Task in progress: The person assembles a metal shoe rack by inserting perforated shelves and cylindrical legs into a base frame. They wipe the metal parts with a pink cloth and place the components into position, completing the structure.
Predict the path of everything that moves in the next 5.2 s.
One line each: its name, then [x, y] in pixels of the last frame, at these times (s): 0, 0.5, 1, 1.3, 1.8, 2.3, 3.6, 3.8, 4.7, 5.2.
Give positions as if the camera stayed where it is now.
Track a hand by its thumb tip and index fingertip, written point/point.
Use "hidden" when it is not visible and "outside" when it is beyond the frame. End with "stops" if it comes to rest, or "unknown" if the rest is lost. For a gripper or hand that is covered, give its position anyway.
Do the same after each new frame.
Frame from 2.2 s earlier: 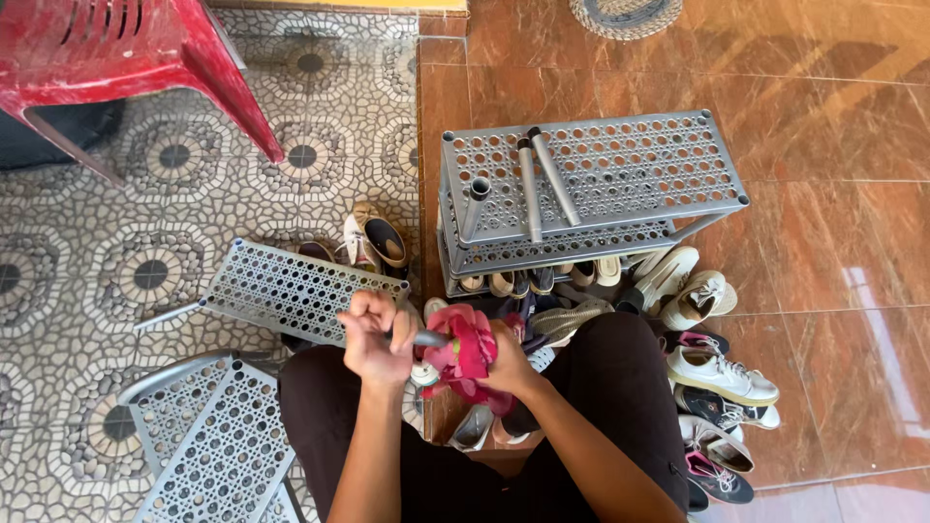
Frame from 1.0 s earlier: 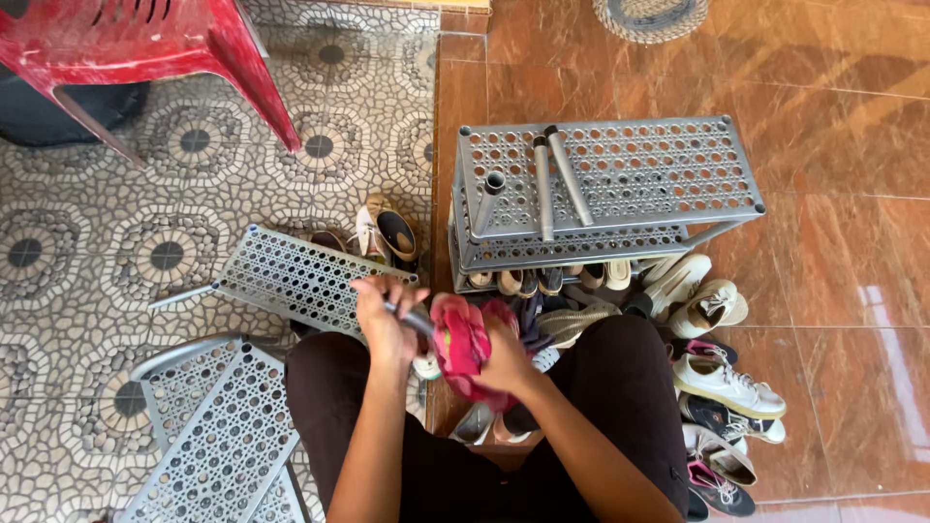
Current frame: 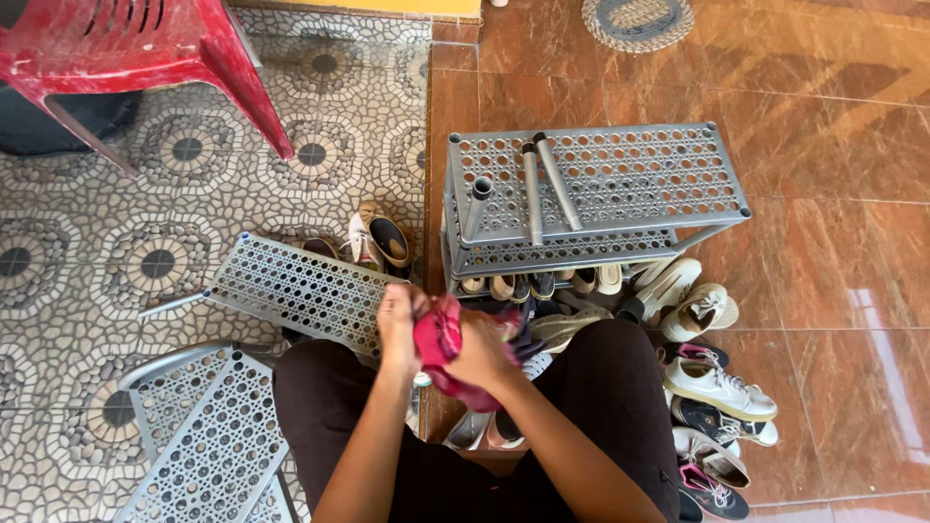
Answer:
pink patterned cloth: [448, 346] [456, 374] [479, 368] [480, 361] [467, 332] [459, 329] [479, 362] [478, 353] [472, 347] [473, 341]
gray metal rack leg: [421, 323] [427, 322] [437, 309] [450, 305] [441, 293] [411, 301] [405, 129] [438, 97] [464, 88] [487, 100]
left hand: [386, 280]/[405, 296] [408, 287]/[407, 316] [426, 295]/[433, 276] [449, 296]/[454, 278] [435, 291]/[437, 274] [396, 293]/[412, 278] [394, 140]/[373, 123] [432, 106]/[420, 87] [466, 100]/[461, 80] [476, 90]/[433, 58]
right hand: [431, 345]/[439, 324] [436, 361]/[438, 335] [474, 347]/[469, 304] [480, 332]/[479, 306] [470, 335]/[472, 310] [449, 340]/[443, 308] [492, 323]/[492, 310] [489, 329]/[490, 315] stops

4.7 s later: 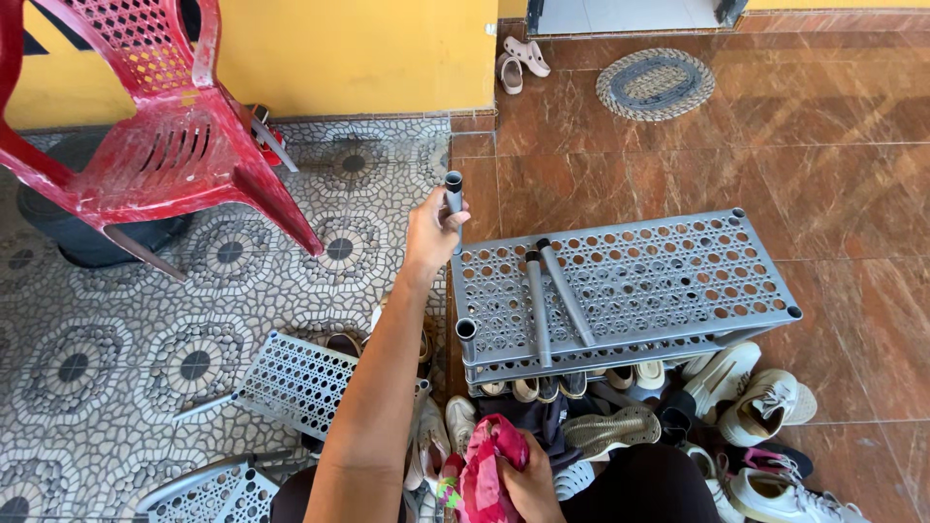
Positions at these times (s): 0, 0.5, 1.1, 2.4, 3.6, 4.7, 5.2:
pink patterned cloth: [487, 468] [489, 459] [489, 463] [525, 461] [592, 382] [549, 415] [538, 473]
gray metal rack leg: [455, 212] [476, 225] stops
gray metal rack leg: [539, 308] [539, 308] [539, 308] [539, 308] [539, 308] hidden [546, 469]
left hand: [466, 212]/[460, 194] [472, 207]/[429, 178] [507, 146]/[448, 112] [412, 211]/[404, 198] [543, 332]/[510, 301] [565, 481]/[569, 444] [543, 471]/[538, 431]
right hand: [496, 456]/[501, 433] [502, 452]/[505, 430] [502, 453]/[506, 432] [543, 420]/[546, 405] [648, 349]/[639, 335] [568, 413]/[579, 359] [537, 433]/[537, 396]

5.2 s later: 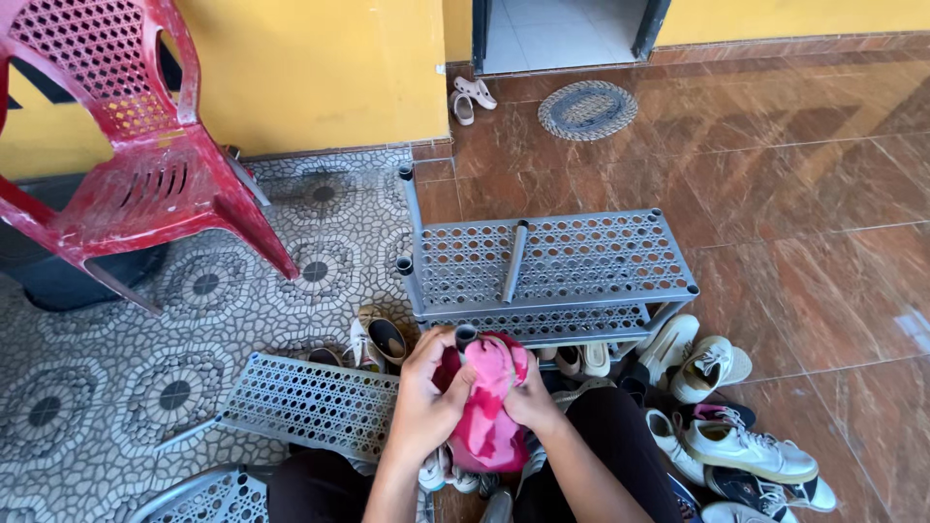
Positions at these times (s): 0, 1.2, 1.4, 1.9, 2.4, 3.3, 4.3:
pink patterned cloth: [487, 404] [492, 444] [491, 420] [493, 390] [460, 454] [473, 473] [449, 273]
gray metal rack leg: [466, 343] [463, 386] [457, 390] [410, 403] [411, 399] [388, 434] [414, 401]
left hand: [475, 367]/[468, 338] [479, 394]/[478, 373] [470, 403]/[459, 377] [436, 408]/[423, 389] [421, 403]/[431, 387] [336, 425]/[353, 448] [395, 391]/[395, 379]
right hand: [483, 372]/[481, 343] [477, 429]/[469, 393] [467, 415]/[469, 371] [441, 434]/[445, 384] [448, 452]/[450, 383] [456, 455]/[445, 426] [455, 286]/[448, 278]

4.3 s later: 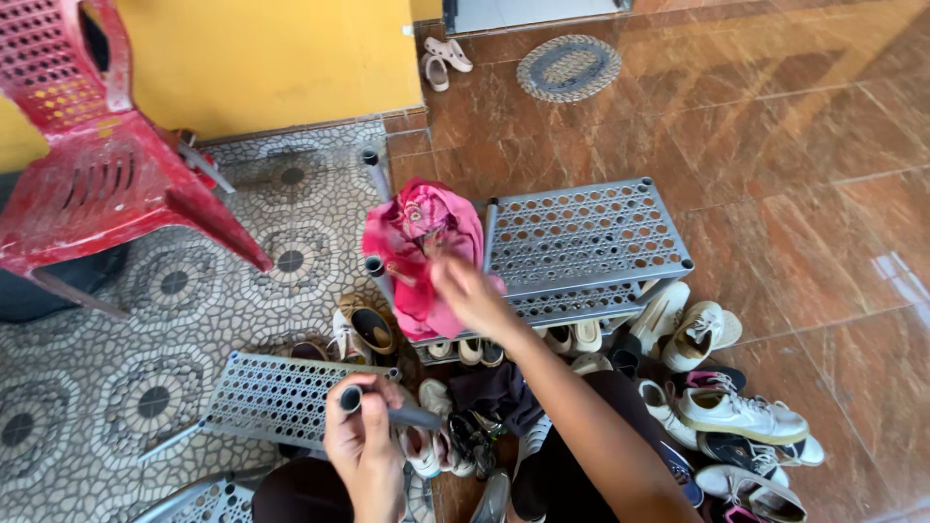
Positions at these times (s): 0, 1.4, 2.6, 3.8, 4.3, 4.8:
pink patterned cloth: [429, 256] [424, 246] [424, 246] [423, 261] [395, 361] [417, 349]
gray metal rack leg: [392, 411] [726, 229] [717, 231] [691, 227] stops
gray metal rack leg: [488, 237] [488, 237] [488, 237] [385, 376] [408, 347] [431, 317]
left hand: [373, 397]/[373, 383] [748, 220]/[743, 213] [572, 246]/[565, 207] [381, 370]/[372, 340] [432, 380]/[426, 352] [438, 392]/[422, 360]
right hand: [434, 271]/[427, 261] [691, 255]/[697, 246] [702, 144]/[707, 152] [458, 265]/[456, 251] [430, 325]/[428, 311] [449, 331]/[437, 325]

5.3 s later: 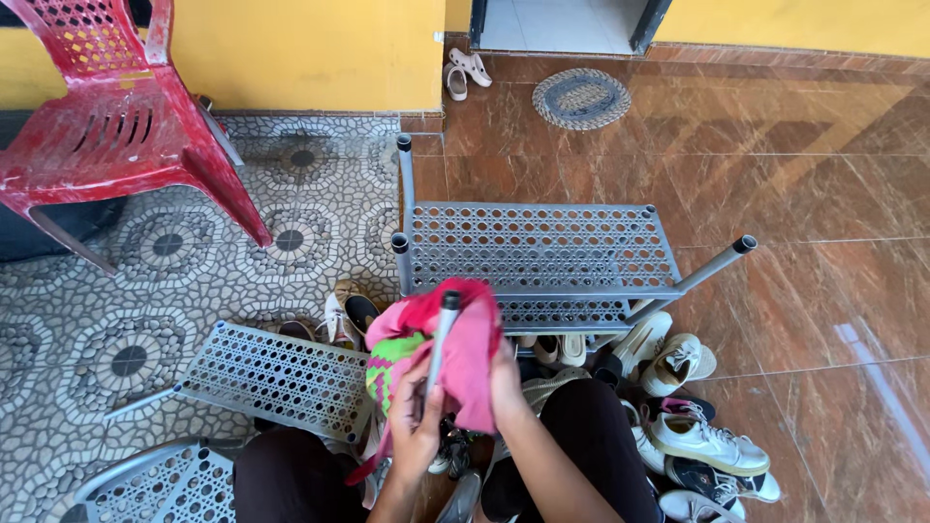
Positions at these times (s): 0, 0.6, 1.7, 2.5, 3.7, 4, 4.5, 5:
pink patterned cloth: [443, 349] [436, 376] [467, 405] [443, 423] [458, 425] [451, 426] [445, 436] [438, 464]
gray metal rack leg: [440, 346] [458, 354] [422, 377] [428, 385] [421, 392] [423, 383] [429, 387] [389, 403]
left hand: [441, 388]/[434, 360] [455, 401]/[446, 368] [423, 377]/[423, 360] [432, 384]/[429, 368] [417, 379]/[407, 359] [427, 377]/[417, 361] [427, 383]/[431, 367] [355, 386]/[362, 358]
right hand: [488, 331]/[465, 321] [487, 359]/[471, 349] [425, 409]/[437, 366] [430, 401]/[431, 380] [420, 423]/[427, 392] [421, 410]/[430, 390] [416, 416]/[419, 407] [407, 450]/[405, 434]

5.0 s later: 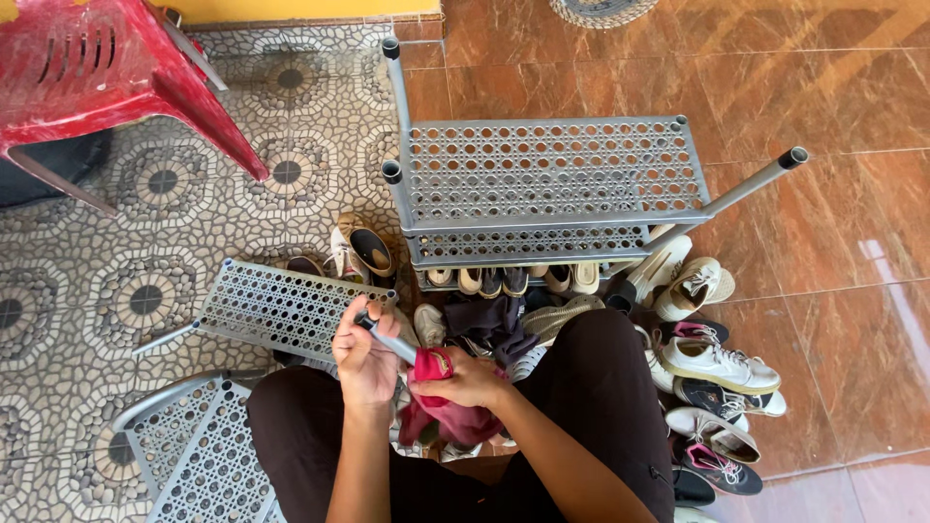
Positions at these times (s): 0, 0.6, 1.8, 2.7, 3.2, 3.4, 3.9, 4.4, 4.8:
pink patterned cloth: [448, 402] [473, 365] [459, 408] [447, 373] [453, 350] [468, 366] [443, 373] [451, 323] [445, 387]
gray metal rack leg: [395, 344] [392, 354] [415, 363] [394, 358] [394, 339] [393, 341] [378, 327] [391, 328] [401, 329]
left hand: [356, 331]/[362, 302] [341, 312]/[367, 347] [392, 315]/[410, 336] [344, 317]/[365, 336] [327, 304]/[352, 324] [306, 312]/[332, 328] [295, 311]/[326, 294] [346, 300]/[364, 300] [375, 303]/[388, 307]
right hand: [416, 389]/[414, 374] [426, 383]/[426, 363] [422, 390]/[429, 381] [414, 380]/[415, 356] [424, 357]/[429, 341] [441, 348]/[453, 335] [439, 336]/[431, 331] [385, 341]/[399, 303] [418, 352]/[422, 323]

